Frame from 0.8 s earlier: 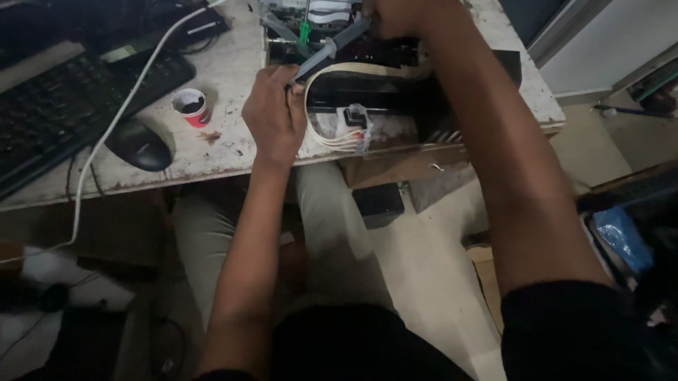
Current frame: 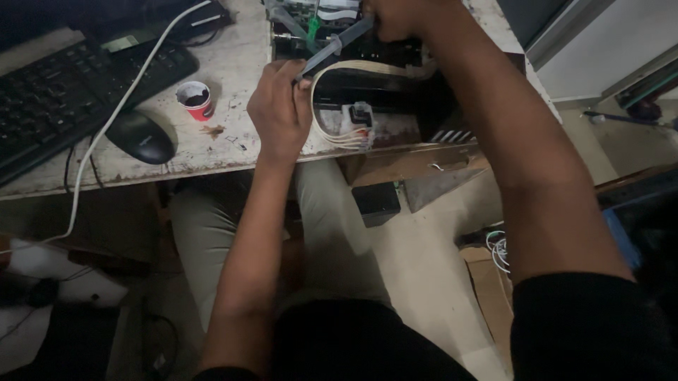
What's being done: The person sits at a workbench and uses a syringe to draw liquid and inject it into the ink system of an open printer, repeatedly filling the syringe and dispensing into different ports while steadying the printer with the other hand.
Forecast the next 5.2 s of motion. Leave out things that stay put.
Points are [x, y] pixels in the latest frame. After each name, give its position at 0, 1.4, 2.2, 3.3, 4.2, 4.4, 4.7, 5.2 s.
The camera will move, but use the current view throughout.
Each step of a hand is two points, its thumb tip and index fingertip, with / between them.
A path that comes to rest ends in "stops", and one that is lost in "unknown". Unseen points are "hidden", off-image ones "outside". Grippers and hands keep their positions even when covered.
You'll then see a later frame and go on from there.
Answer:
clear plastic syringe: [335, 47] [327, 28] outside [419, 11] outside [409, 2] hidden hidden
left hand: [304, 75]/[299, 62] [309, 71]/[300, 42] [309, 76]/[304, 69] stops
right hand: [384, 30]/[372, 15] [339, 41]/[326, 23] outside outside outside [409, 1]/outside [414, 41]/outside [379, 21]/[382, 13]

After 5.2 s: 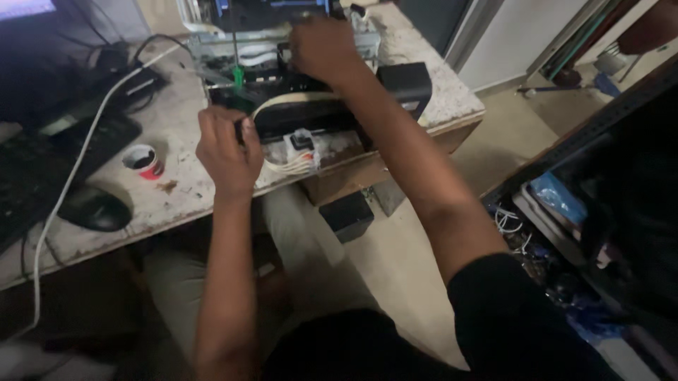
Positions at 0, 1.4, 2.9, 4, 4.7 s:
clear plastic syringe: hidden [293, 33] hidden [217, 141] [215, 148]
left hand: [247, 119]/[241, 115] [246, 118]/[240, 114] [243, 136]/[234, 128] [499, 306]/[523, 244] [307, 182]/[298, 146]
right hand: [301, 56]/[302, 48] [286, 40]/[305, 37] [310, 63]/[323, 60] [221, 160]/[214, 115] [302, 176]/[306, 141]

